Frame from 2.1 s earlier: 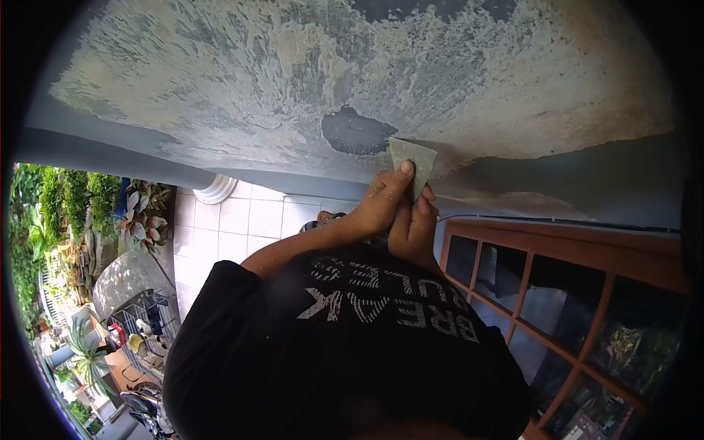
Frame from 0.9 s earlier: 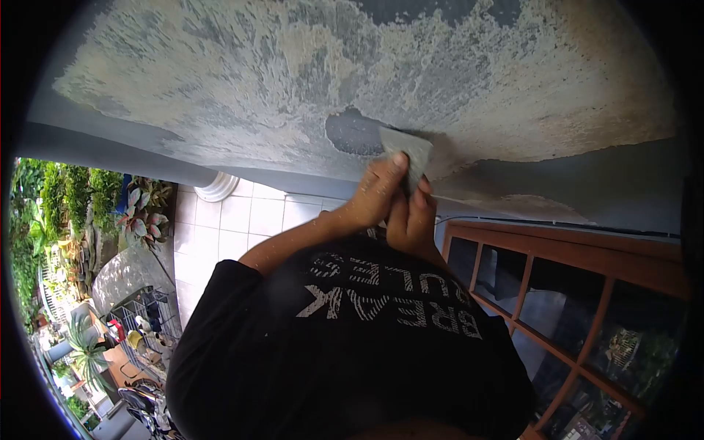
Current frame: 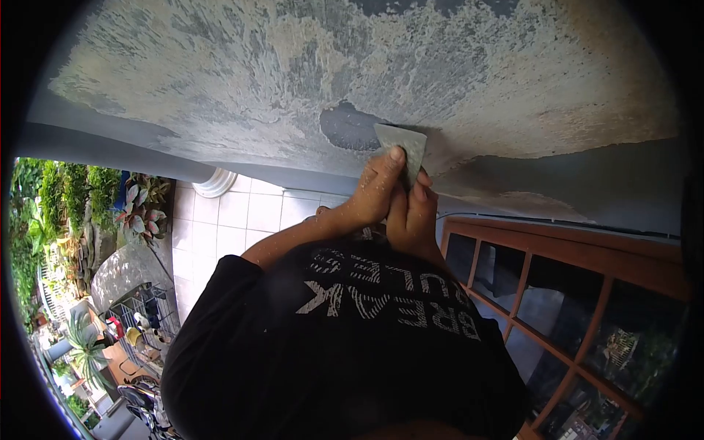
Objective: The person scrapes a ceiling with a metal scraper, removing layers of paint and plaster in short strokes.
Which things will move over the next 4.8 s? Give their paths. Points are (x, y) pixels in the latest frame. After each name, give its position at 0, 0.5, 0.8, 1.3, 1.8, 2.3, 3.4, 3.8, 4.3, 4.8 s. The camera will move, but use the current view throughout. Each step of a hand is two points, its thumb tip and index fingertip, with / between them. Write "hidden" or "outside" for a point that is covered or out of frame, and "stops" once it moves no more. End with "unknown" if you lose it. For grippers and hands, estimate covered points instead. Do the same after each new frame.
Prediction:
metal paint scraper: (407, 148) (420, 159) (414, 153) (417, 157) (423, 164) (419, 157) (421, 152) (422, 161) (409, 158) (406, 154)
left hand: (395, 147)/(424, 183) (404, 155)/(428, 192) (399, 150)/(424, 185) (404, 152)/(429, 190) (409, 161)/(430, 197) (405, 153)/(428, 194) (408, 150)/(431, 189) (411, 160)/(432, 198) (398, 157)/(421, 191) (388, 153)/(421, 185)
right hand: (398, 189)/(395, 170) (401, 195)/(399, 173) (404, 194)/(403, 171) (403, 192)/(404, 172) (407, 202)/(409, 177) (400, 200)/(402, 179) (408, 196)/(407, 175) (406, 200)/(407, 178) (401, 200)/(402, 176) (400, 193)/(401, 167)

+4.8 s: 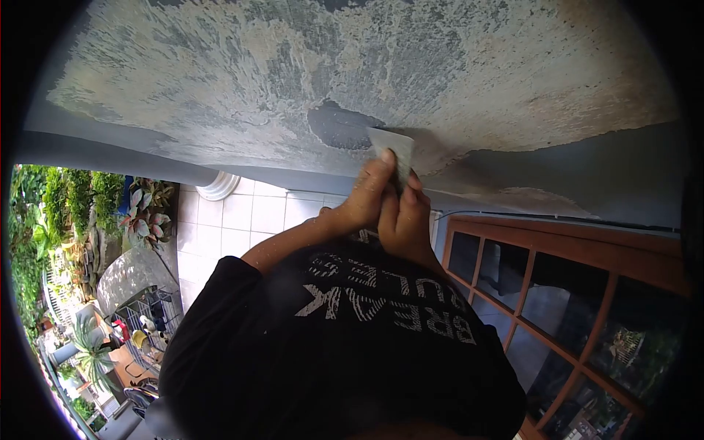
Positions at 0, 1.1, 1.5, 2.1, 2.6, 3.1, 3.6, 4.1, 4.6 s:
metal paint scraper: (397, 151) (397, 154) (399, 161) (403, 160) (397, 162) (404, 166) (398, 165) (397, 160) (402, 164)
left hand: (379, 151)/(413, 182) (387, 151)/(407, 184) (392, 157)/(408, 190) (392, 159)/(405, 189) (386, 158)/(406, 189) (399, 162)/(406, 193) (389, 159)/(404, 192) (388, 155)/(408, 190) (394, 157)/(410, 193)
right hand: (392, 191)/(392, 165) (377, 189)/(377, 174) (379, 196)/(374, 182) (382, 195)/(376, 183) (385, 195)/(386, 175) (381, 194)/(377, 178) (381, 194)/(378, 177) (386, 194)/(390, 170) (388, 195)/(394, 173)

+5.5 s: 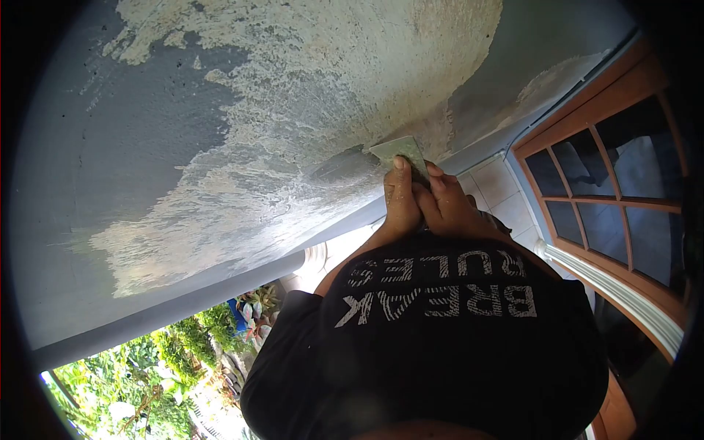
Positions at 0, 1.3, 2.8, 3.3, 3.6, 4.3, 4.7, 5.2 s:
metal paint scraper: (406, 155) (398, 155) (405, 154) (403, 153) (392, 148) (404, 150) (399, 150) (388, 145)
left hand: (392, 158)/(432, 172) (385, 161)/(429, 168) (392, 159)/(429, 171) (391, 159)/(429, 173) (384, 155)/(423, 164) (394, 156)/(428, 166) (388, 158)/(429, 165) (377, 154)/(420, 164)
right hand: (415, 190)/(407, 168) (417, 189)/(407, 169) (413, 190)/(400, 168) (413, 192)/(402, 178) (412, 186)/(398, 169) (419, 188)/(408, 183) (417, 189)/(403, 173) (408, 186)/(388, 168)

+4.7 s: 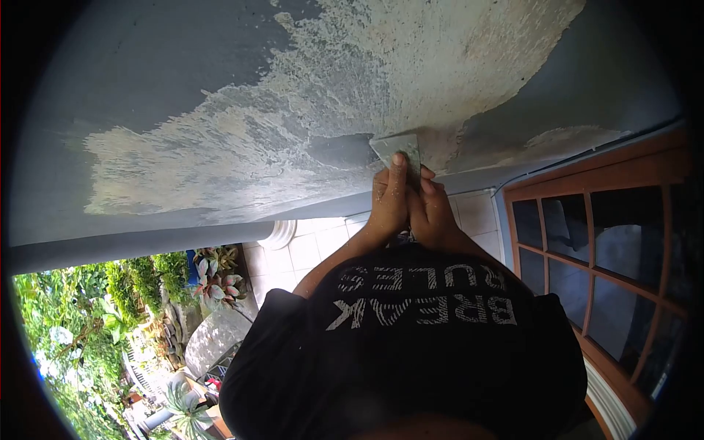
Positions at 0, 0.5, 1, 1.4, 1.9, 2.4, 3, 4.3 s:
metal paint scraper: (405, 152) (397, 143) (403, 147) (406, 150) (402, 149) (390, 150) (373, 149) (408, 155)
left hand: (393, 155)/(427, 175) (386, 148)/(421, 170) (391, 150)/(424, 172) (393, 153)/(425, 177) (387, 149)/(425, 172) (376, 150)/(414, 173) (362, 158)/(407, 173) (394, 153)/(426, 177)
right hand: (409, 193)/(401, 175) (402, 187)/(390, 164) (408, 184)/(397, 167) (406, 195)/(396, 184) (407, 189)/(398, 170) (401, 187)/(389, 163) (393, 188)/(382, 164) (409, 191)/(404, 167)

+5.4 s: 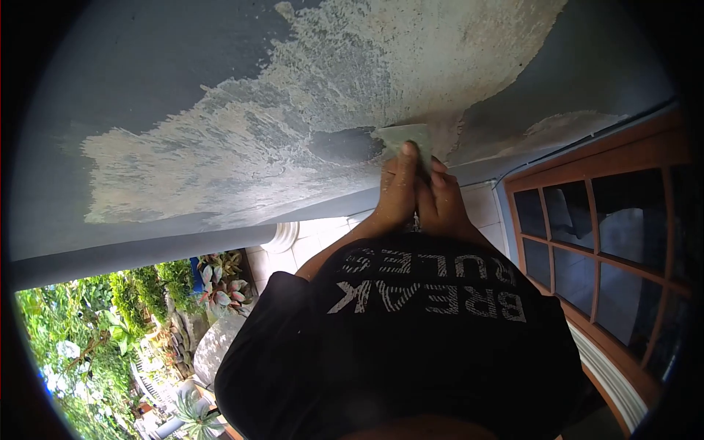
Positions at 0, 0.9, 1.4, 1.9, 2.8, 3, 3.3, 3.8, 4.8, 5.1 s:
metal paint scraper: (415, 143) (370, 141) (411, 147) (401, 136) (409, 145) stops
left hand: (399, 145)/(434, 168) (357, 149)/(403, 162) (397, 146)/(429, 170) (390, 138)/(424, 166) (395, 146)/(424, 169) (397, 147)/(426, 171) (395, 142)/(425, 168) (397, 146)/(426, 170) (398, 145)/(427, 170) (396, 137)/(426, 167)
right hand: (417, 183)/(408, 160) (392, 181)/(381, 159) (411, 185)/(403, 169) (404, 185)/(392, 167) (404, 187)/(392, 181) (405, 191)/(393, 187) (403, 184)/(392, 177) (405, 188)/(393, 179) (406, 186)/(398, 178) (404, 180)/(395, 171)

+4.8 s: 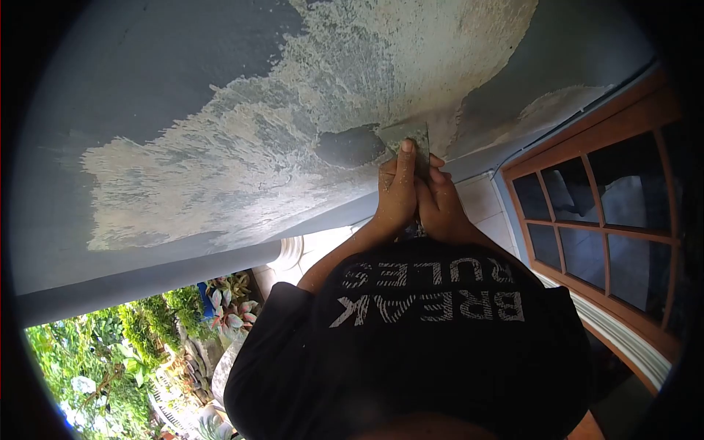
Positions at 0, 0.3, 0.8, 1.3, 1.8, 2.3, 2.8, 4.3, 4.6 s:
left hand: (404, 140)/(434, 162) (402, 131)/(434, 158) (405, 143)/(434, 169) (406, 136)/(438, 164) (406, 135)/(441, 161) (403, 137)/(442, 159) (402, 137)/(441, 157) (394, 135)/(450, 152) (393, 137)/(445, 150)
right hand: (415, 180)/(406, 173) (413, 174)/(402, 167) (412, 183)/(401, 179) (414, 177)/(403, 172) (420, 179)/(409, 166) (426, 177)/(417, 154) (429, 174)/(415, 164) (437, 173)/(421, 154) (434, 173)/(432, 164)

